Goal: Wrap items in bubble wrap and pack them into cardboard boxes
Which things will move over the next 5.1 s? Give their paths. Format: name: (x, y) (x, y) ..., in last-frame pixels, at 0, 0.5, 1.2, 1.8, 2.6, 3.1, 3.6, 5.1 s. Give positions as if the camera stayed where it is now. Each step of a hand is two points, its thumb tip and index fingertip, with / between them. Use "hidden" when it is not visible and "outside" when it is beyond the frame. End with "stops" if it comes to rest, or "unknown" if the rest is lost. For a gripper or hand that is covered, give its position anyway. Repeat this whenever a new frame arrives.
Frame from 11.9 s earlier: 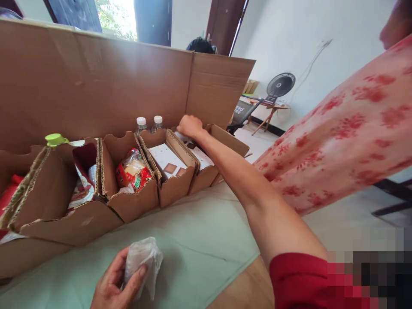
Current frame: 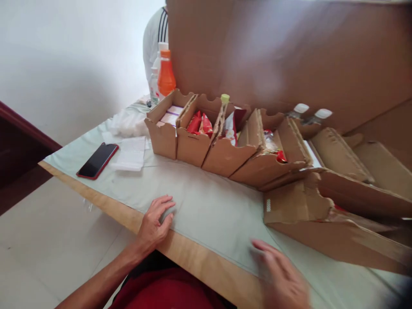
bubble wrap strip: hidden hidden hidden hidden (135, 132) (130, 134) (148, 171) (212, 230)
folded bubble wrap sheet: (130, 154) (123, 152) (164, 196) (201, 209) (128, 188) (105, 194) (102, 165) hidden
left hand: (169, 213)/(175, 206) (137, 225)/(145, 220) (151, 178)/(148, 167) (152, 183)/(149, 181) (123, 185)/(124, 179) (100, 192)/(100, 184) (94, 162)/(91, 155) (193, 229)/(201, 226)

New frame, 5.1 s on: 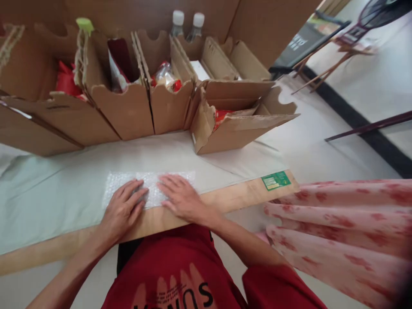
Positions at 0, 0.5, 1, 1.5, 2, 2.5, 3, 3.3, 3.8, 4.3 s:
bubble wrap strip: (150, 189) (150, 191) (161, 193) (166, 190) (163, 179) (162, 178) (160, 180) (159, 172) (183, 199) (305, 117)
left hand: (142, 198)/(148, 190) (116, 192)/(109, 183) (137, 158)/(140, 143) (152, 230)/(163, 211) (151, 196)/(148, 180) (152, 187)/(152, 179) (151, 186)/(150, 178) (144, 190)/(142, 185) (179, 205)/(173, 205) (210, 150)/(220, 120)
right hand: (159, 202)/(155, 185) (186, 182)/(188, 172) (179, 223)/(178, 194) (180, 208)/(172, 206) (177, 199)/(168, 195) (178, 190)/(170, 183) (172, 190)/(168, 181) (167, 179)/(163, 174) (180, 215)/(173, 175) (326, 113)/(318, 107)

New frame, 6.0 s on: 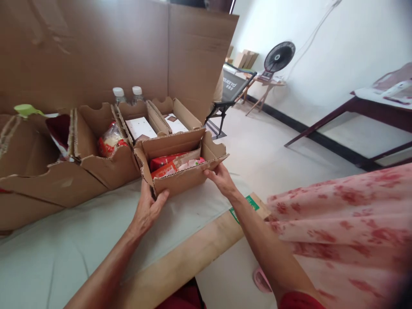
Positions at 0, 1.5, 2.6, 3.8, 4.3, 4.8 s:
cardboard box with red and pink snack packets: (180, 166) (102, 208) hidden (206, 128) (199, 121) (199, 121)
cardboard box with white carton: (177, 118) (177, 118) (177, 118) (177, 118) (179, 134) (221, 189)
left hand: (167, 186)/(157, 168) (54, 276)/(60, 257) (141, 233)/(137, 212) (146, 237)/(149, 224) (145, 235)/(148, 223) (157, 231)/(153, 206)
right hand: (203, 169)/(203, 158) (133, 232)/(145, 197) unknown

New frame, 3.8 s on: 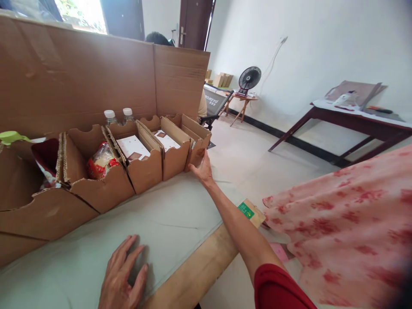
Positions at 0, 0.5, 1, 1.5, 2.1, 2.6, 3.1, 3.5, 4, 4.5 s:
cardboard box with red and pink snack packets: (195, 142) (188, 136) stops
cardboard box with white carton: (169, 148) (170, 150) (215, 201) (162, 207) (111, 210) (105, 211) (100, 209) (104, 204) stops
left hand: (141, 264)/(144, 248) (140, 262)/(143, 247) (154, 255)/(148, 227) (140, 247)/(128, 229) (94, 265)/(83, 251) (84, 269)/(74, 252) (82, 269)/(65, 248) (74, 282)/(46, 261) outside unknown
right hand: (189, 164)/(204, 148) (177, 162)/(175, 162) (270, 240)/(275, 209) (188, 231)/(189, 209) (128, 245)/(134, 195) (138, 231)/(137, 194) (140, 224)/(145, 206) (128, 297)/(124, 276) outside outside

